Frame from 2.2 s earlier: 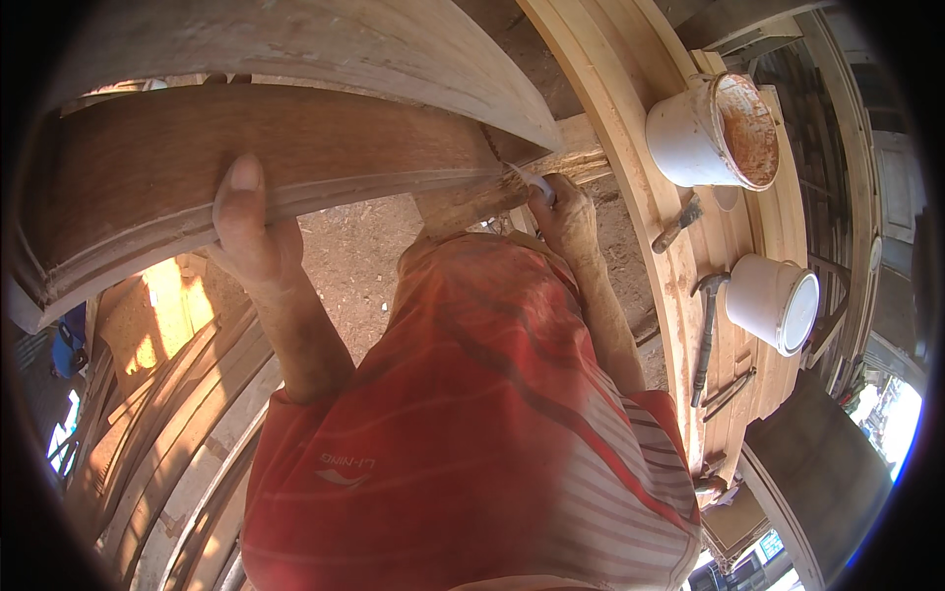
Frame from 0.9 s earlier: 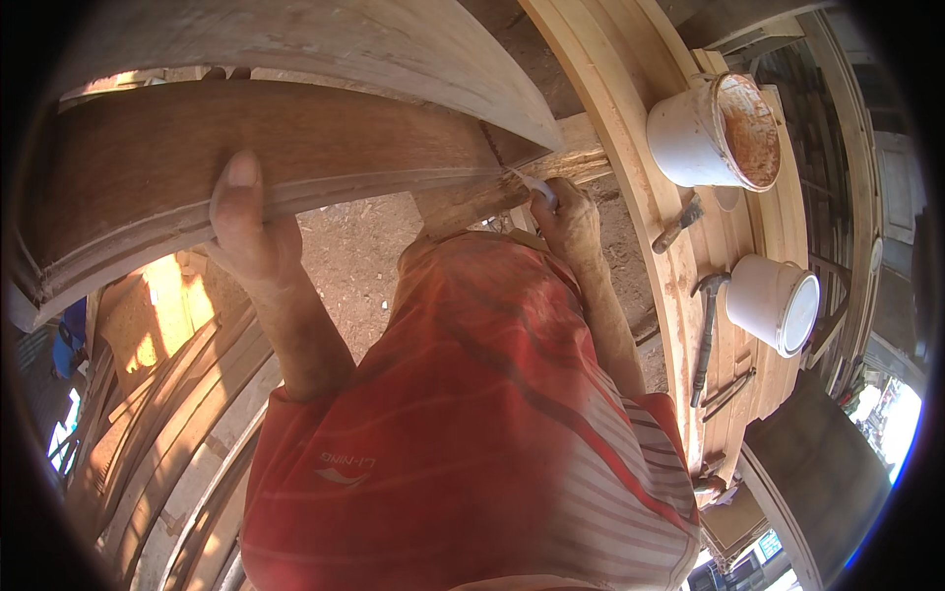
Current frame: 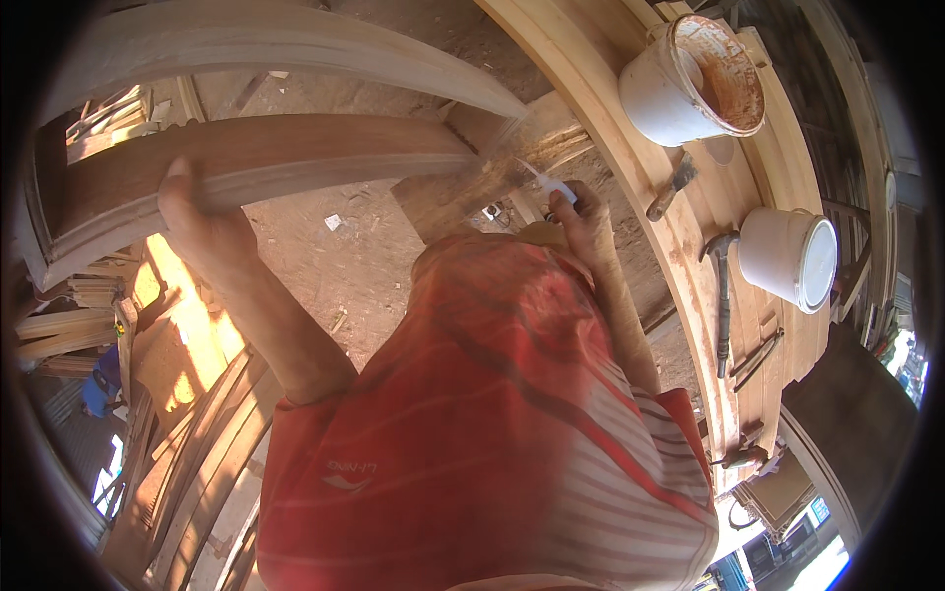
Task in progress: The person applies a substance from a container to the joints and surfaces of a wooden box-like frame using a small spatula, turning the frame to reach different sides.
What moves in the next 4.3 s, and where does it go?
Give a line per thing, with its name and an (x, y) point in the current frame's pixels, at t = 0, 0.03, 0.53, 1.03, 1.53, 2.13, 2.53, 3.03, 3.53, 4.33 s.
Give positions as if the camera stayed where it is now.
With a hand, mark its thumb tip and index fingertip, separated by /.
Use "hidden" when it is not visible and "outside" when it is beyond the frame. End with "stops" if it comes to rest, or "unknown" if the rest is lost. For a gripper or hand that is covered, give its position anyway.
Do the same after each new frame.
wooden box-like frame: (266, 126) (269, 121) (277, 97) (326, 38) (405, 31) outside outside outside outside (538, 105)
small white glue bottle with nozzle: (554, 186) (555, 187) (629, 196) (742, 210) (769, 166) hidden hidden hidden hidden hidden
left hand: (212, 163)/(188, 153) (212, 162)/(186, 151) (198, 132)/(190, 109) (226, 48)/(232, 47) (375, 66)/(347, 43) (450, 51)/(342, 10) (458, 61)/(250, 3) (486, 35)/outside (538, 69)/outside (441, 171)/(518, 34)
right hand: (555, 198)/(555, 196) (555, 199)/(556, 197) (620, 210)/(623, 197) (727, 204)/(734, 203) (755, 162)/(758, 164) (685, 89)/(666, 63) (672, 79)/(662, 58) (710, 47)/(710, 28) (671, 4)/outside (544, 183)/(549, 152)

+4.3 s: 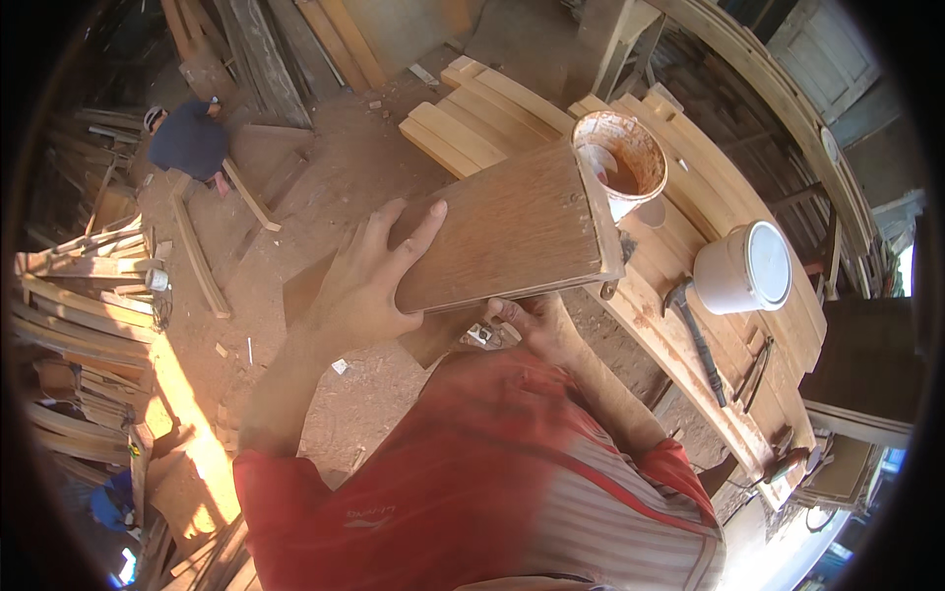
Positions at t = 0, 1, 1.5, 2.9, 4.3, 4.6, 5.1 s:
wooden box-like frame: (472, 244) (479, 316) (490, 316) (482, 318) (466, 317) stops
left hand: (416, 309)/(440, 204) (461, 343)/(506, 297) (510, 347)/(525, 290) (558, 342)/(550, 275) (573, 347)/(586, 297) stops
right hand: (495, 300)/(496, 274) (579, 359)/(579, 351) (604, 349)/(604, 343) (639, 212)/(633, 204) (592, 311)/(594, 309) (593, 309)/(595, 306) (591, 327)/(595, 315)

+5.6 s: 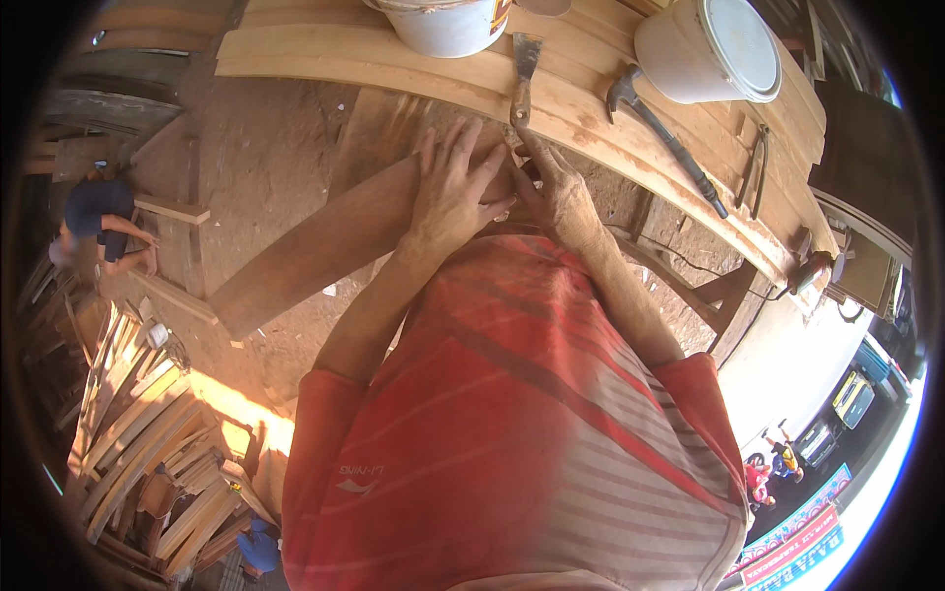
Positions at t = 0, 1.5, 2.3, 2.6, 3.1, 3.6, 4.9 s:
wooden box-like frame: (362, 225) (366, 226) (371, 223) (372, 222) (374, 218) (376, 216) (404, 195)
left hand: (504, 203)/(502, 146) (505, 200)/(510, 149) (502, 202)/(517, 166) (499, 200)/(515, 163) (493, 198)/(511, 164) (492, 202)/(501, 160) (492, 198)/(478, 134)
right hand: (518, 175)/(523, 129) (530, 190)/(520, 154) (538, 200)/(525, 170) (538, 206)/(523, 172) (537, 215)/(523, 179) (531, 223)/(527, 177) (502, 188)/(498, 131)

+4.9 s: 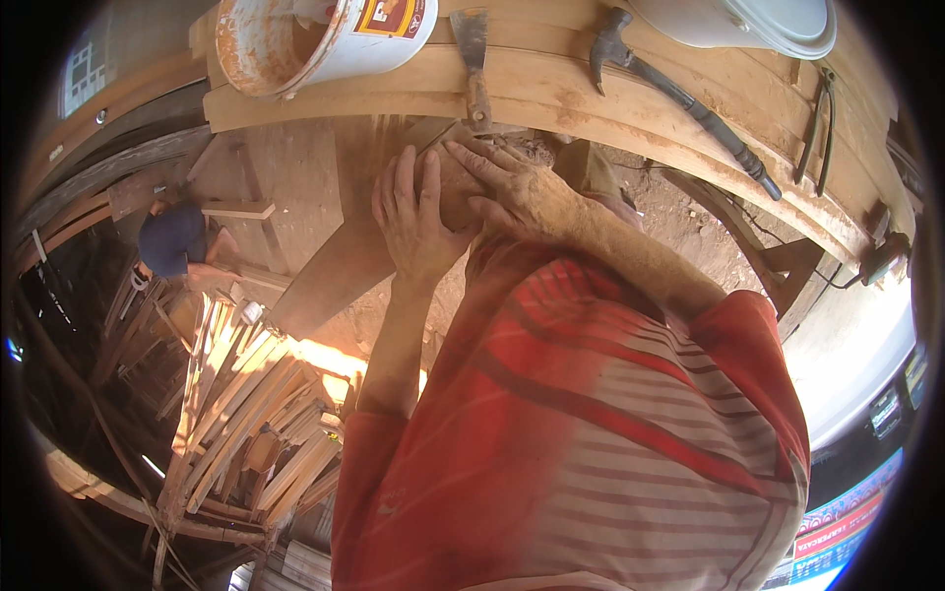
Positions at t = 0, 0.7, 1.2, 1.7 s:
left hand: (477, 206)/(434, 154) (482, 206)/(437, 153) (485, 205)/(443, 153) (481, 213)/(463, 176)
right hand: (476, 203)/(456, 143) (516, 236)/(476, 193) (518, 250)/(494, 206) (495, 157)/(486, 117)

